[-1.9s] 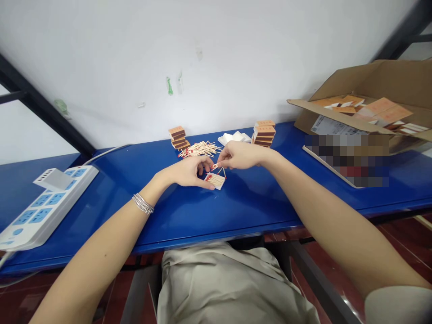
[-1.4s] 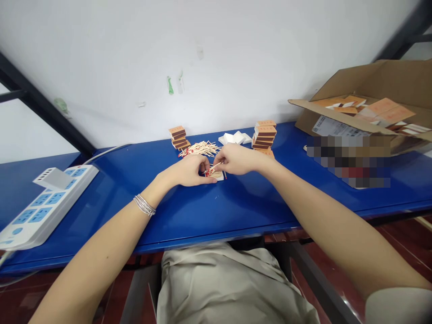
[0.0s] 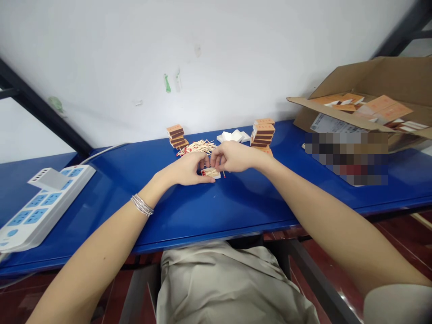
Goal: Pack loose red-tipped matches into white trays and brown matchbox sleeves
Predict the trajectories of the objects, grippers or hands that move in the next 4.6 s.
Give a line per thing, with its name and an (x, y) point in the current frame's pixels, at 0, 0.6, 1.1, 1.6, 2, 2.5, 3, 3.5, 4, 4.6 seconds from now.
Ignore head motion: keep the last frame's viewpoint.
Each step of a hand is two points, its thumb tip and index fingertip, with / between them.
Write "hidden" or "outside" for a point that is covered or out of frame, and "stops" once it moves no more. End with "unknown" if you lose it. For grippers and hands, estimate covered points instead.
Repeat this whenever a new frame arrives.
red-tipped match: (224, 175) (224, 174) (219, 166) (221, 165) hidden hidden hidden hidden hidden hidden
left hand: (215, 182)/(206, 170) (205, 170)/(203, 168) (205, 167)/(203, 164) (207, 164)/(207, 162) (207, 165)/(206, 164) (207, 166)/(207, 164) (206, 165)/(206, 166) (206, 164)/(205, 166) (207, 164)/(204, 166) (209, 162)/(204, 166)
right hand: (224, 169)/(214, 169) (228, 173)/(223, 172) (219, 162)/(216, 163) (226, 165)/(223, 163) (217, 163)/(215, 164) (214, 165)/(213, 164) (216, 165)/(215, 167) (213, 163)/(213, 166) stops

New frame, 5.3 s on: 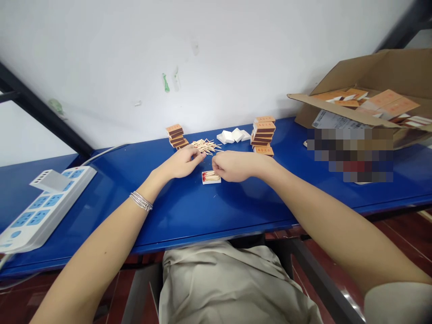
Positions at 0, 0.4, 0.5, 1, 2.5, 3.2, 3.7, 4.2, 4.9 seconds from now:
red-tipped match: hidden hidden hidden (211, 150) (208, 165) (208, 165) (208, 165) (208, 165) hidden
red-tipped match: hidden hidden hidden hidden (216, 149) (206, 156) (207, 155) hidden hidden
left hand: (206, 155)/(199, 163) (203, 156)/(197, 162) (199, 157)/(197, 158) (196, 154)/(195, 153) (197, 157)/(198, 157) (197, 158)/(198, 159) (203, 156)/(203, 156) (202, 156)/(199, 158) (194, 157)/(196, 158)
right hand: (222, 173)/(222, 178) (219, 176)/(219, 177) (218, 173)/(217, 172) (216, 151)/(216, 150) (222, 151)/(221, 151) (212, 162)/(210, 163) (210, 156)/(210, 157) (216, 155)/(213, 155) (213, 156)/(210, 157)

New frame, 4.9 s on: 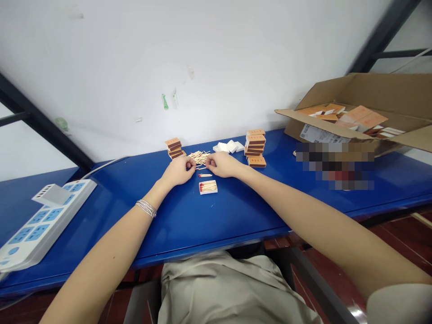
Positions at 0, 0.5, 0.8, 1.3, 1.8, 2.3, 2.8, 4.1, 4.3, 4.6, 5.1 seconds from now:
red-tipped match: hidden hidden hidden hidden (201, 166) (204, 172) (205, 175) hidden hidden hidden hidden

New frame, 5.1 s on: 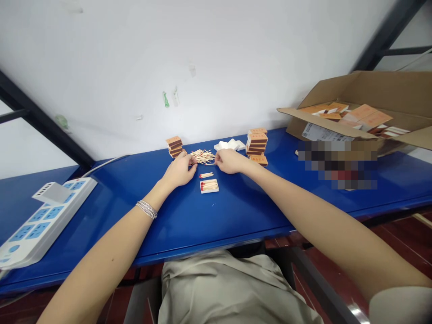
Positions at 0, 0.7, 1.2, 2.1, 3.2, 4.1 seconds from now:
red-tipped match: hidden hidden (214, 157) (203, 163) (204, 170) hidden
left hand: (196, 165)/(196, 165) (196, 166)/(196, 165) (197, 169)/(207, 172) (193, 168)/(201, 169) (191, 169)/(197, 167) (196, 170)/(200, 170)
right hand: (219, 164)/(217, 167) (212, 162)/(212, 163) (221, 156)/(219, 159) (209, 165)/(205, 165) (213, 169)/(210, 171) (212, 161)/(211, 163)

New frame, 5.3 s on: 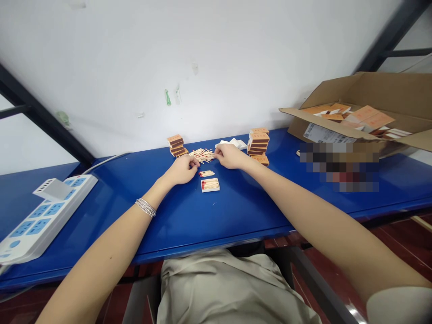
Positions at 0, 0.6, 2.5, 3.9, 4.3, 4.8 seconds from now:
white tray of matches: (210, 185) (210, 185) (218, 164) (207, 157) stops
brown matchbox sleeve: (175, 139) (175, 139) hidden (193, 154) (195, 154) (198, 153)
left hand: (195, 168)/(199, 168) (205, 171)/(204, 169) unknown
right hand: (215, 155)/(216, 158) (208, 171)/(211, 169) (221, 172)/(218, 159) (208, 164)/(207, 154) (206, 163)/(206, 154) (203, 158)/(201, 144)

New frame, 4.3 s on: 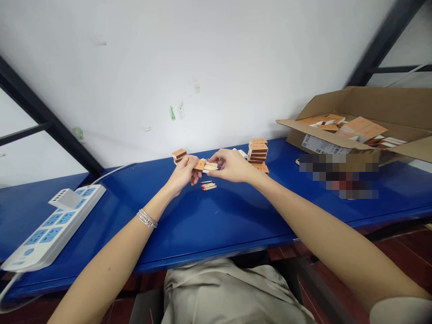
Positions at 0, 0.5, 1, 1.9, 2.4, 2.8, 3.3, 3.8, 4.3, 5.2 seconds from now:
white tray of matches: (210, 167) (210, 166) (209, 171) (209, 160) (204, 163) (205, 163) (205, 166) (206, 165) (207, 159) (206, 163)
brown matchbox sleeve: (199, 165) (202, 164) (202, 167) (189, 163) (189, 164) (190, 164) (198, 170) (198, 169) (189, 161) (192, 163)
left hand: (199, 156)/(199, 162) (200, 155)/(204, 162) (203, 158)/(205, 165) (188, 155)/(192, 162) (190, 155)/(192, 162) (191, 155)/(193, 162) (204, 159)/(205, 167) (204, 158)/(206, 168) (188, 152)/(195, 160) (192, 149)/(194, 159)
right hand: (209, 173)/(209, 164) (206, 169)/(204, 155) (209, 171)/(202, 160) (210, 163)/(213, 157) (207, 167)/(210, 159) (208, 166)/(210, 160) (209, 163)/(209, 161) (206, 160)/(207, 162) (208, 163)/(212, 158) (207, 167)/(209, 161)

